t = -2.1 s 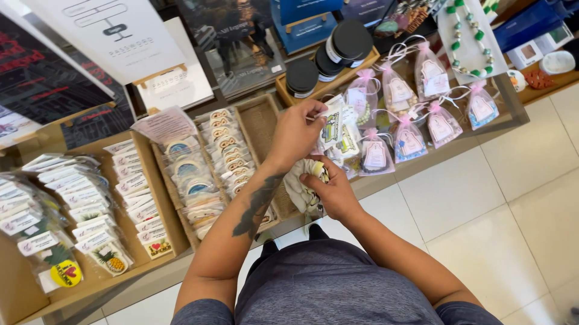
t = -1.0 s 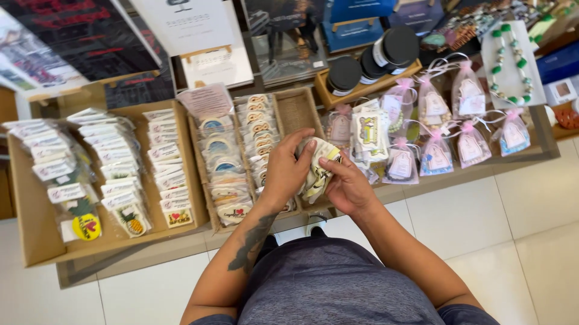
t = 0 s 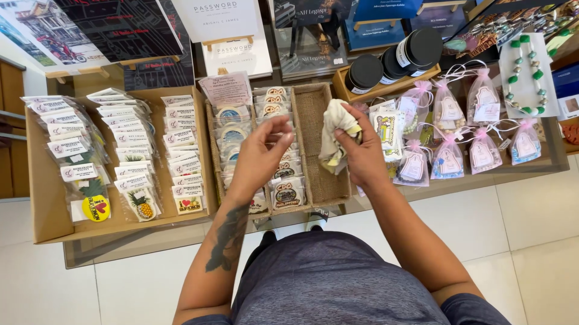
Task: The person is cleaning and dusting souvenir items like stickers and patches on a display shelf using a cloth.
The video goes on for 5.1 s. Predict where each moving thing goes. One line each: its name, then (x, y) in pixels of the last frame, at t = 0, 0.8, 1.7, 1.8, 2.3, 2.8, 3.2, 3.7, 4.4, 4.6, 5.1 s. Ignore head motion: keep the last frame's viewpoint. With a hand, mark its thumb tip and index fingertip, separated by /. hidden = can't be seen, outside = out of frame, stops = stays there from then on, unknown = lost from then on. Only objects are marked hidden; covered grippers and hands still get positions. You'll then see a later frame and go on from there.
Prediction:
white and yellow cloth: (337, 134) (335, 154) (334, 153) (334, 153) (327, 167) (319, 145) (316, 131) (325, 161) (320, 174) (323, 176) (313, 147)
bagged CDO souvenir patch: (288, 194) (288, 194) (291, 182) (288, 173) (287, 158) (280, 155) (279, 155) (279, 153) (287, 151) (292, 148) (297, 129)
left hand: (291, 136)/(290, 119) (286, 185)/(289, 180) (283, 177)/(283, 172) (282, 169)/(282, 160) (276, 149)/(277, 141) (277, 153)/(277, 135) (275, 154)/(276, 133) (276, 157)/(274, 133) (276, 158)/(280, 137) (283, 159)/(279, 140) (295, 141)/(296, 131)
right hand: (334, 132)/(341, 106) (332, 156)/(335, 133) (331, 155)/(334, 132) (331, 155)/(334, 133) (332, 153)/(329, 144) (318, 144)/(321, 126) (312, 143)/(315, 121) (321, 145)/(320, 137) (303, 152)/(303, 144) (307, 151)/(309, 145) (309, 140)/(310, 129)

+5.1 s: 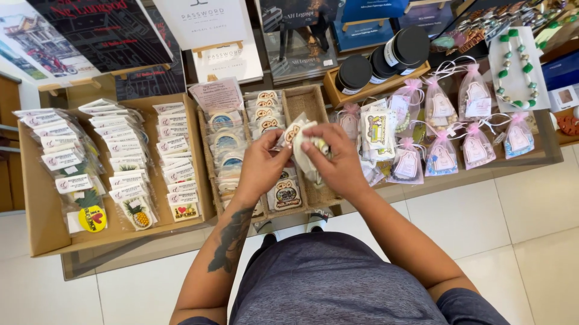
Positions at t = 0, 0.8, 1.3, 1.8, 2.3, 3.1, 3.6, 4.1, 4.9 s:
white and yellow cloth: (309, 152) (328, 176) (329, 175) (329, 176) (330, 161) (308, 179) (317, 172) (292, 152) (299, 151)
bagged CDO souvenir patch: (293, 135) (307, 96) (312, 96) (306, 96) stops
bagged CDO souvenir patch: (285, 194) (285, 194) (285, 194) (285, 194) (285, 194) (287, 187) (288, 182) (272, 155) (280, 142)
left hand: (292, 146)/(292, 136) (296, 96)/(298, 84) (304, 95)/(304, 87) (302, 91)/(299, 67) (285, 158)/(282, 152) (286, 184)/(284, 179) (283, 189)/(289, 171) (282, 158)/(283, 140) (286, 150)/(288, 137)
right hand: (305, 146)/(306, 134) (320, 156)/(321, 148) (318, 156)/(320, 149) (319, 157)/(319, 151) (349, 131)/(331, 134) (299, 185)/(307, 144) (316, 161)/(316, 141) (285, 168)/(283, 139) (303, 152)/(303, 128)

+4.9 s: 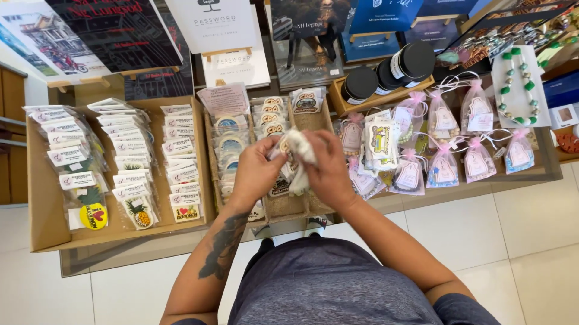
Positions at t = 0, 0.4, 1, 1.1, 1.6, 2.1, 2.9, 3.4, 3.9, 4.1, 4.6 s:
white and yellow cloth: (299, 156) (319, 171) (321, 170) (320, 169) (322, 168) (324, 166) (333, 161) (327, 169) (319, 161) (297, 167) (316, 151)
bagged CDO souvenir patch: (307, 101) (307, 101) (307, 101) (307, 101) (313, 99) (321, 87) (314, 117) stops
bagged CDO souvenir patch: (281, 147) (316, 103) (313, 106) (311, 112) (308, 130) (308, 130) (308, 130) (308, 130) (308, 130) (308, 130) hidden
bagged CDO souvenir patch: (279, 187) (279, 187) (279, 187) (279, 187) (279, 187) (279, 187) (279, 187) (292, 181) (289, 169) (278, 162) (283, 160)
left hand: (286, 155)/(289, 143) (307, 103)/(311, 93) (303, 107)/(307, 95) (300, 113)/(302, 99) (303, 95)/(303, 78) (313, 87)/(315, 80) (296, 143)/(295, 136) (284, 177)/(282, 167) (284, 163)/(280, 156) (285, 166)/(283, 150) (274, 163)/(273, 147)
right hand: (303, 158)/(304, 134) (319, 163)/(323, 144) (319, 160)/(324, 142) (319, 160)/(324, 142) (321, 158)/(326, 141) (323, 155)/(329, 138) (338, 153)/(340, 135) (330, 162)/(322, 143) (317, 159)/(318, 137) (300, 177)/(295, 152) (316, 156)/(316, 132)

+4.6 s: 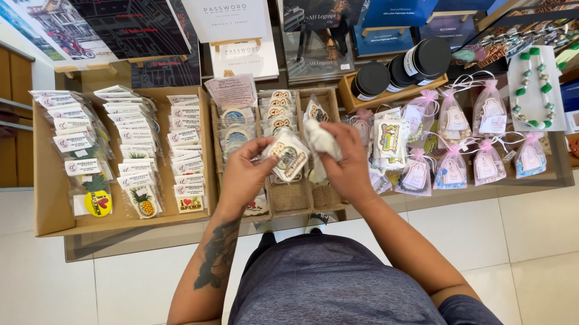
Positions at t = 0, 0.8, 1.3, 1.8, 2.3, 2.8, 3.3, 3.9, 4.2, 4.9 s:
white and yellow cloth: (320, 146) (319, 150) (334, 134) (345, 160) (347, 164) (331, 169) (325, 170) (326, 171) (328, 166) (311, 155)
bagged CDO souvenir patch: (287, 155) (277, 148) (284, 149) (322, 108) (330, 111) (327, 130) stops
bagged CDO souvenir patch: hidden (293, 171) (293, 171) (293, 171) (293, 171) (293, 171) (293, 171) (300, 166) (295, 160) (289, 152)
left hand: (278, 158)/(276, 142) (265, 150)/(263, 132) (273, 151)/(272, 133) (313, 114)/(311, 98) (324, 118)/(320, 101) (291, 146)/(292, 137) (289, 161)/(289, 152) (293, 170)/(292, 164) (289, 164)/(285, 158) (282, 153)/(277, 148)
right hand: (321, 151)/(320, 127) (320, 154)/(321, 129) (329, 138)/(335, 116) (342, 152)/(348, 135) (340, 160)/(346, 141) (324, 167)/(327, 148) (320, 169)/(323, 150) (319, 169)/(323, 150) (321, 164)/(325, 145) (312, 170)/(307, 142)

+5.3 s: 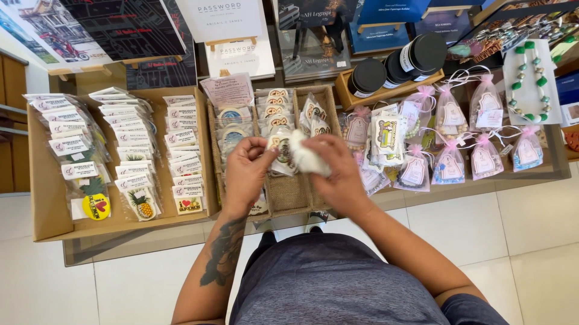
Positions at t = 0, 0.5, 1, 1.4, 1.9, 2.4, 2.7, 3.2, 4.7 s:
white and yellow cloth: (308, 156) (359, 144) (351, 161) (333, 170) (327, 178) (329, 173) (308, 167) (328, 148) (321, 182)
bagged CDO souvenir patch: (282, 150) (313, 134) (332, 127) (331, 133) (331, 133) (331, 133) (331, 133) hidden hidden
bagged CDO souvenir patch: hidden hidden (292, 157) (292, 157) (302, 160) (292, 148) (297, 145) (296, 153) (329, 138)
left hand: (274, 150)/(269, 145) (304, 129)/(297, 126) (328, 132)/(325, 121) (278, 146)/(280, 137) (289, 160)/(288, 149) (284, 150)/(282, 138) (285, 149)/(285, 139) (286, 151)/(285, 144) (275, 151)/(277, 139)
right hand: (309, 173)/(301, 148) (359, 135)/(370, 119) (350, 153)/(357, 137) (327, 169)/(329, 151) (319, 179)/(321, 161) (341, 154)/(325, 146) (303, 181)/(295, 163) (324, 152)/(323, 135) (316, 182)/(309, 169)

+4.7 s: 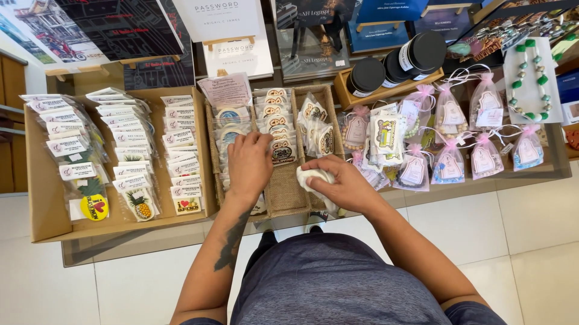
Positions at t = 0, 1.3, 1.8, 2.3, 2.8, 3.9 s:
white and yellow cloth: (314, 182) (305, 143) (294, 165) (326, 185) (336, 185) (326, 187)
bagged CDO souvenir patch: (282, 153) (282, 150) (288, 134) (324, 129) (331, 132) (332, 138)
bagged CDO souvenir patch: hidden hidden hidden hidden (282, 142) (294, 142)
left hand: (269, 151)/(271, 139) (276, 149)/(278, 142) (278, 140)/(277, 133) (315, 134)/(312, 129) (330, 139)/(318, 136) (285, 147)/(283, 141)
right hand: (309, 183)/(303, 170) (302, 152)/(299, 130) (289, 181)/(284, 158) (320, 186)/(316, 168) (330, 178)/(327, 162) (318, 183)/(312, 171)

